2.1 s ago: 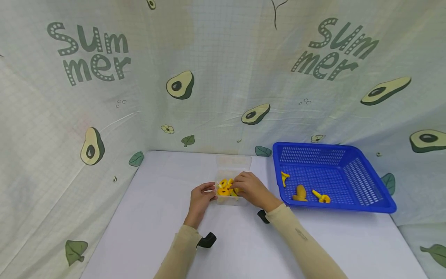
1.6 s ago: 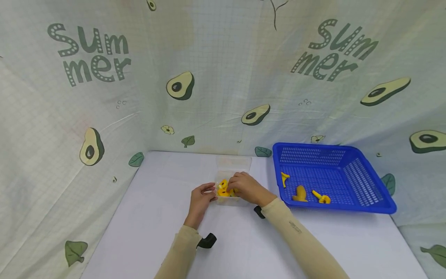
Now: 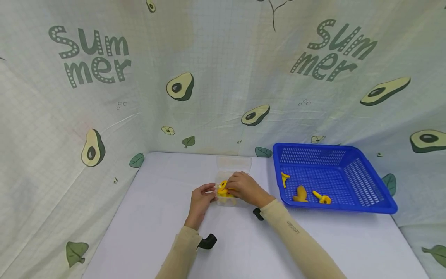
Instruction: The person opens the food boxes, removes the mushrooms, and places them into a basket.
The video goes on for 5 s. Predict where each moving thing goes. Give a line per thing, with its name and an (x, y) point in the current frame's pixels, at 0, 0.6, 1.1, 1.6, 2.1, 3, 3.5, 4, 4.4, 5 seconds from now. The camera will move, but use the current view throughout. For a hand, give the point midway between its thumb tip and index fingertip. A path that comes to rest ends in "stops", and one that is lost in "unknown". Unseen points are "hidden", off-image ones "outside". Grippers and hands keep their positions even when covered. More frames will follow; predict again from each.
small yellow mushroom with pale underside: (229, 191) (233, 185) (248, 181) (264, 182) (283, 180) (309, 189) (290, 192) stops
right hand: (227, 193) (239, 181) (255, 178) (273, 179) (294, 178) (316, 175) (278, 189) (257, 190) (252, 185) (247, 184)

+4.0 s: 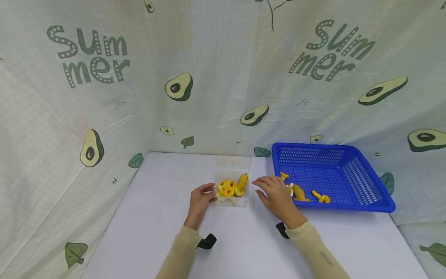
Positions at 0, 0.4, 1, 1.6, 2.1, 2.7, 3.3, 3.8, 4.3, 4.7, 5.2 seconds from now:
large tan thick-stemmed mushroom: (241, 185) (241, 185) (241, 185) (241, 186) (241, 186) (241, 188) (241, 191) (240, 191) (240, 188) (243, 187) (252, 183)
right hand: (256, 190) (251, 185) (246, 184) (245, 183) (244, 184) (244, 187) (243, 190) (243, 190) (244, 190) (250, 191) (260, 189)

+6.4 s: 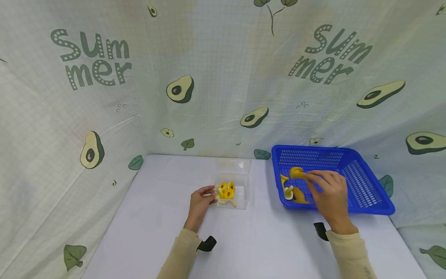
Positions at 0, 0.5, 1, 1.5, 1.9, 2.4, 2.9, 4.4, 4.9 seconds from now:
large tan thick-stemmed mushroom: (298, 173) (309, 173) (323, 178) stops
right hand: (310, 180) (322, 179) (313, 181) (276, 191) (255, 194) (238, 194) (227, 194) (222, 197) (224, 198)

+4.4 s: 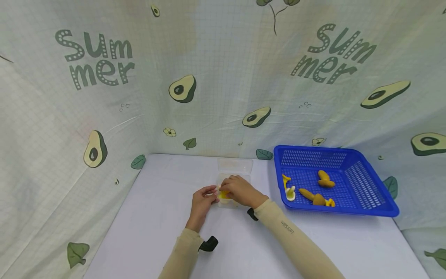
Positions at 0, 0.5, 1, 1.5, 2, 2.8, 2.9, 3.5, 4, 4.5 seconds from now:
yellow round-capped mushroom: (226, 194) (226, 193) (226, 190) (228, 187) (242, 182) (280, 177) (283, 177) (305, 183) (302, 186) (298, 189)
right hand: (224, 197) (226, 198) (227, 198) (233, 193) (249, 189) (287, 182) (289, 181) (313, 181) (289, 190) (262, 197)

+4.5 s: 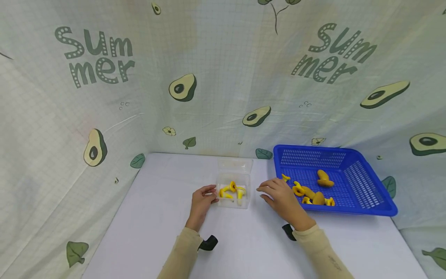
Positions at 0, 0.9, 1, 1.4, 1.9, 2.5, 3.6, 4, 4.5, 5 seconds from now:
yellow curved-stem mushroom: (232, 186) (232, 186) (232, 186) (232, 186) (229, 187) (229, 188) (229, 181) (238, 180) (253, 181) (269, 181)
right hand: (262, 196) (239, 191) (238, 191) (236, 190) (232, 189) (233, 191) (236, 186) (245, 188) (262, 188) (278, 189)

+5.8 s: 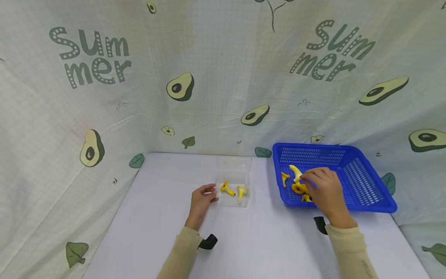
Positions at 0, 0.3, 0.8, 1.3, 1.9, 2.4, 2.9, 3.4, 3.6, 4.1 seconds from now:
yellow curved-stem mushroom: (297, 173) (304, 171) (291, 190) stops
right hand: (307, 182) (315, 179) (293, 186) (268, 194) (248, 193) (237, 192) (230, 191) (227, 191) stops

